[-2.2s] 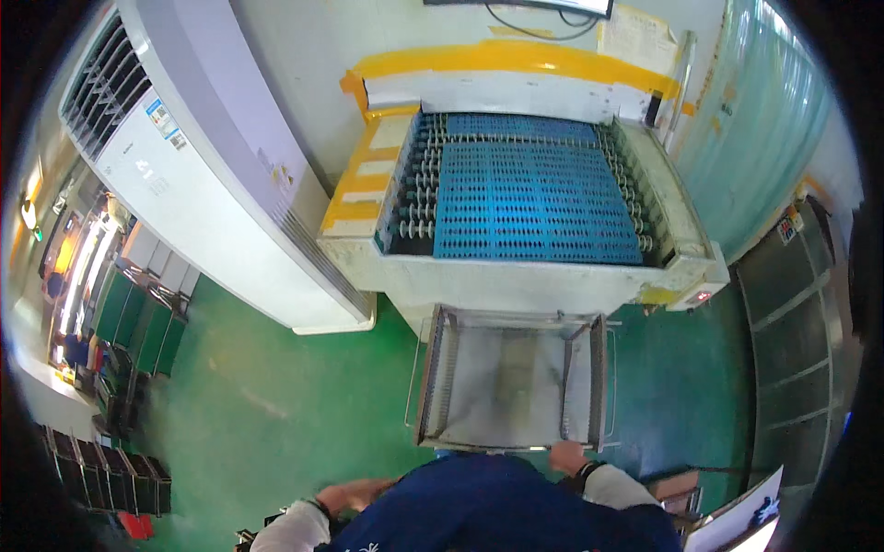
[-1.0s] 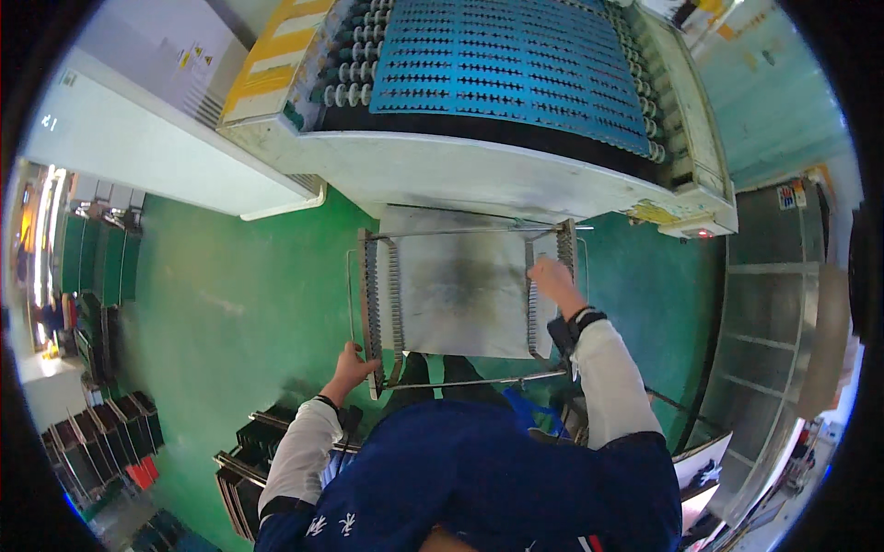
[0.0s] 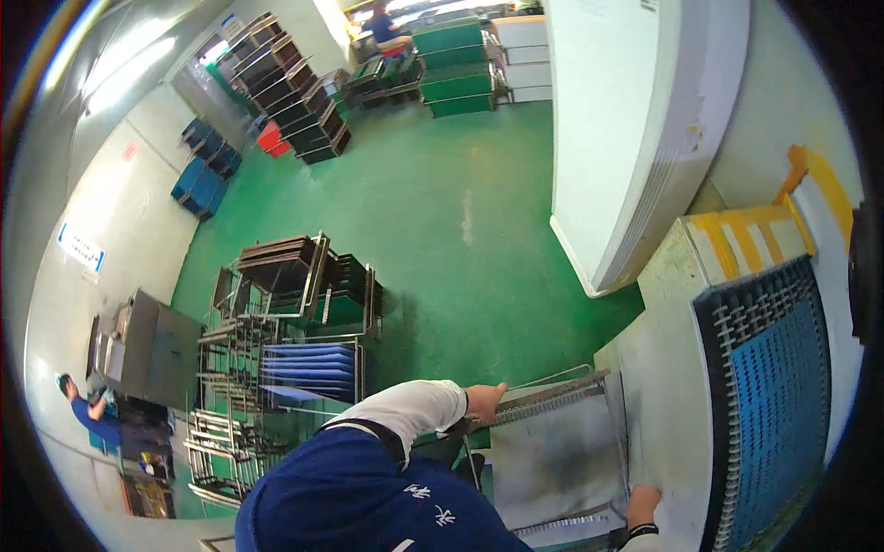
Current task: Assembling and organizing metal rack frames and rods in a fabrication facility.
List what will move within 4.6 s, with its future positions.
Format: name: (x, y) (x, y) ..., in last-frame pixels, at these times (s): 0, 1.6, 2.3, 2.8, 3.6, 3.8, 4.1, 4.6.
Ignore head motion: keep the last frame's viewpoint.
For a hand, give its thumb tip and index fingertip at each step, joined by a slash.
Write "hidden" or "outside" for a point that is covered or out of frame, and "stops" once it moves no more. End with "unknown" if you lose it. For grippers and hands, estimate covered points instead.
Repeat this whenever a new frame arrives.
slotted metal rack frame: (552, 462) (467, 430) (364, 338) (368, 336) (301, 332) (265, 350) (242, 383) (216, 401)
left hand: (492, 418)/(499, 393) (411, 399)/(413, 398) (314, 384)/(320, 393) (310, 377)/(316, 387) (260, 394)/(274, 399) (242, 415)/(253, 416) (226, 450)/(235, 450) (224, 474)/(232, 475)
right hand: (636, 496)/(637, 498) (559, 445)/(566, 453) (426, 291)/(439, 294) (418, 278)/(433, 277) (310, 267)/(318, 265) (272, 284)/(277, 280) (243, 316)/(247, 308) (217, 342)/(220, 333)

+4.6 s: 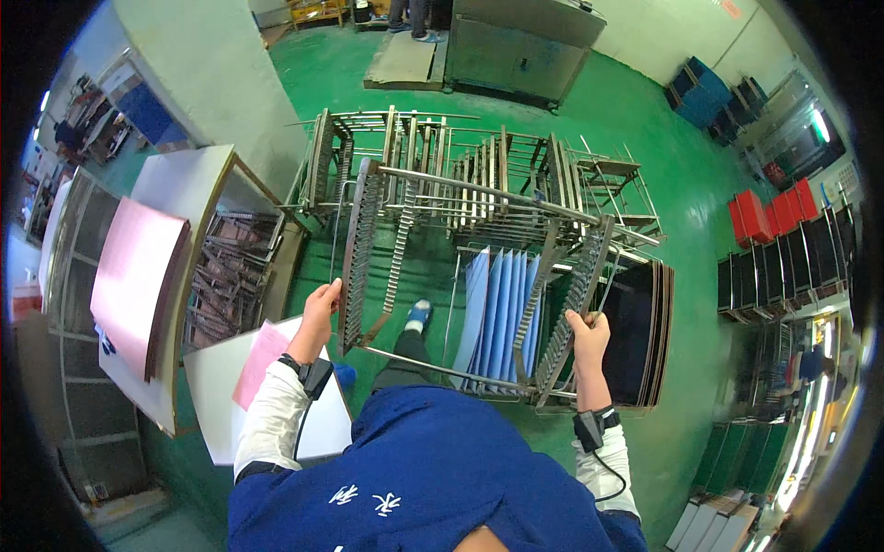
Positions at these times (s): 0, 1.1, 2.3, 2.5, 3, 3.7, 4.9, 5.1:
slotted metal rack frame: (470, 283) (530, 150) (544, 165) (543, 157) stops
narrow slotted metal rack with protruding rods: (352, 163) (352, 163) (352, 163) (352, 163) (352, 163) (352, 163) (357, 186) (350, 185)
left hand: (339, 280)/(340, 296) (451, 154)/(452, 161) (480, 170)/(482, 172) (479, 169)/(481, 172) (428, 211)/(426, 217) (338, 208)/(337, 215) (309, 184)/(296, 183) (304, 184)/(294, 183)
right hand: (572, 313)/(586, 324) (597, 160)/(609, 167) (591, 214)/(596, 215) (582, 229)/(585, 231) (519, 307)/(518, 310) (494, 294)/(493, 299) (443, 191)/(464, 197) (441, 195)/(460, 198)

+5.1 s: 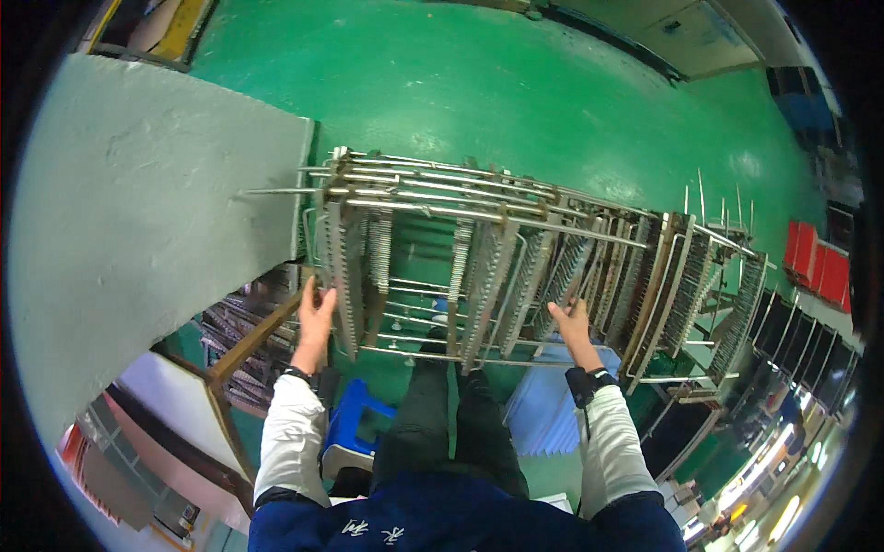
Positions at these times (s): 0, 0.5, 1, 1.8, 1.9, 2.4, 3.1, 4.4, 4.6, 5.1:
narrow slotted metal rack with protruding rods: (412, 283) (377, 270) (369, 278) (388, 281) (389, 281) (419, 291) (457, 291) (376, 287) (369, 297) (374, 299)
wide slotted metal rack frame: (449, 279) (446, 271) (430, 276) (410, 267) (410, 265) (404, 273) (412, 276) (422, 269) (414, 273) (397, 272)
left hand: (333, 293)/(314, 276) (297, 278)/(288, 271) (291, 277)/(279, 270) (314, 279)/(302, 273) (314, 279)/(301, 273) (327, 276)/(307, 273) (341, 280)/(319, 267) (308, 274)/(304, 265) (310, 282)/(299, 264) (298, 290)/(299, 260)
right hand: (551, 306)/(572, 302) (524, 298)/(547, 287) (517, 293)/(536, 280) (538, 296)/(548, 299) (536, 298)/(546, 302) (546, 297)/(553, 299) (545, 301)/(548, 299) (522, 305)/(532, 312) (516, 313)/(523, 317) (518, 316)/(525, 315)

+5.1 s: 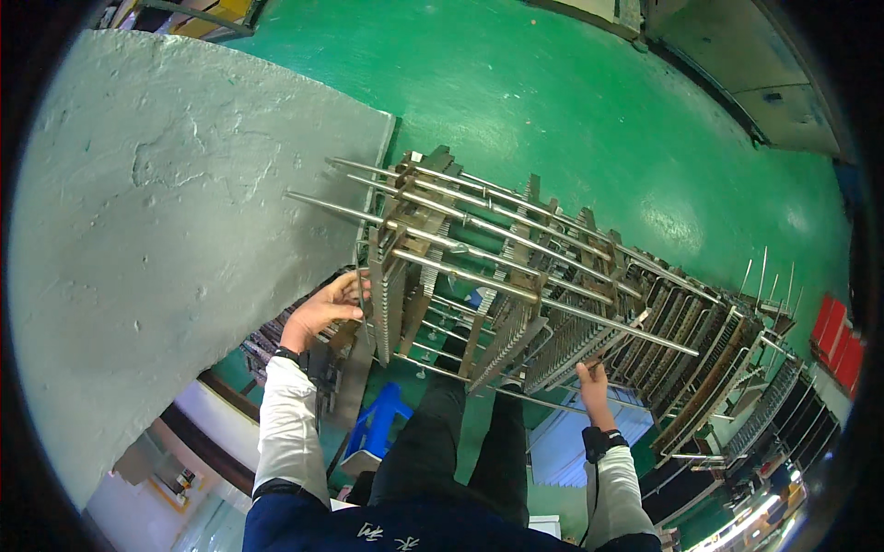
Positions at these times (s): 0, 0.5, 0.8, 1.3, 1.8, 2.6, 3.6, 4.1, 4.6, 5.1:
narrow slotted metal rack with protruding rods: (442, 328) (439, 333) (434, 337) (438, 330) (439, 330) (447, 311) (434, 319) (432, 321) (439, 324) (453, 387)
wide slotted metal rack frame: (481, 315) (484, 323) (483, 323) (482, 317) (483, 321) (488, 315) (477, 313) (474, 321) (470, 241) (470, 241)
left hand: (363, 311)/(367, 273) (354, 272)/(362, 272) (342, 279)/(349, 278) (351, 284)/(356, 277) (362, 284)/(365, 271) unknown
right hand: (577, 366)/(583, 366) (584, 369)/(589, 358) (578, 376)/(582, 361) (589, 365)/(590, 352) (596, 376)/(591, 369) (614, 352)/(603, 348) (590, 343)/(585, 341) (583, 356)/(583, 348) (515, 384)/(522, 365) (543, 414)/(534, 425)

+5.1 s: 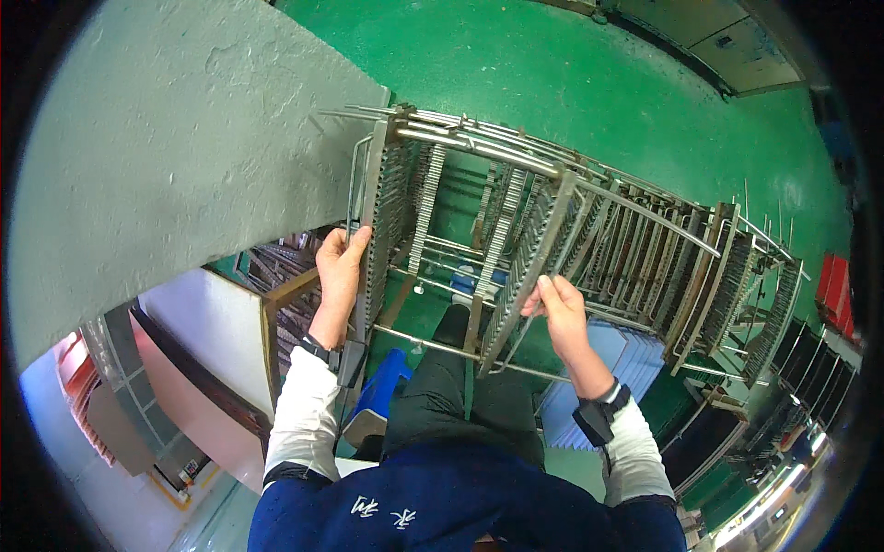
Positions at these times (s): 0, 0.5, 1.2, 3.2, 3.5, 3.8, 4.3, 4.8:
narrow slotted metal rack with protruding rods: (449, 248) (448, 341) (435, 349) (428, 271) (428, 262) (433, 258) (443, 258) (436, 262)
left hand: (365, 231)/(357, 248) (345, 305)/(349, 325) (356, 324)/(359, 335) (349, 252)/(346, 251) (354, 243)/(352, 241) (360, 239)/(358, 237) (364, 232)/(361, 230) (347, 192)/(341, 188)
right hand: (541, 279)/(534, 296) (553, 376)/(543, 391) (522, 359)/(520, 372) (528, 292)/(525, 299) (523, 285)/(521, 291) (522, 289)/(520, 294) (532, 296)/(530, 300) (558, 258)/(555, 260)

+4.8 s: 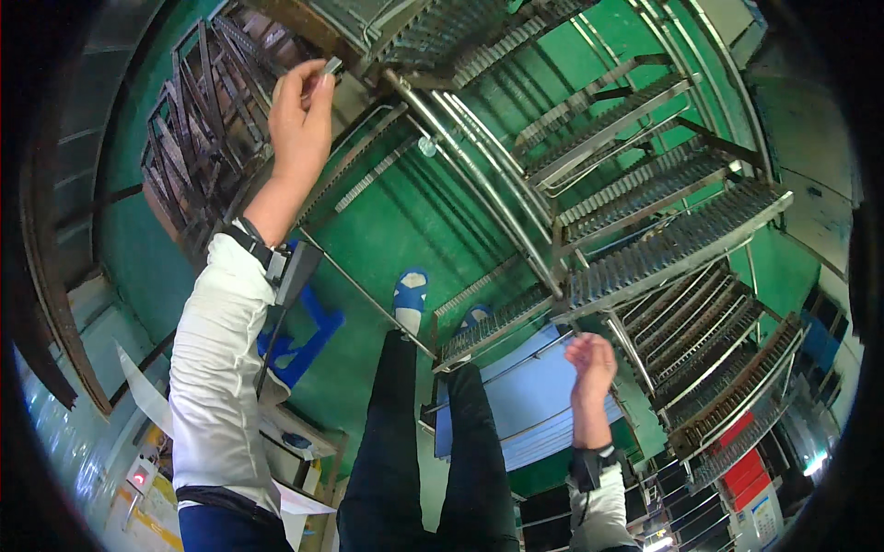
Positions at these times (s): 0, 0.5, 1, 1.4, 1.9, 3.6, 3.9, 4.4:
wide slotted metal rack frame: (580, 124) (602, 119) (617, 123) (680, 198) (770, 425) (405, 309) (404, 298) (397, 281)
left hand: (333, 77)/(326, 66) outside outside outside (652, 319)/(587, 280) (493, 350)/(525, 360) (485, 336)/(507, 341) (350, 295)/(327, 278)
right hand: (594, 339)/(585, 336) (691, 261)/(689, 252) (726, 256)/(728, 264) (790, 375)/(793, 363) unknown

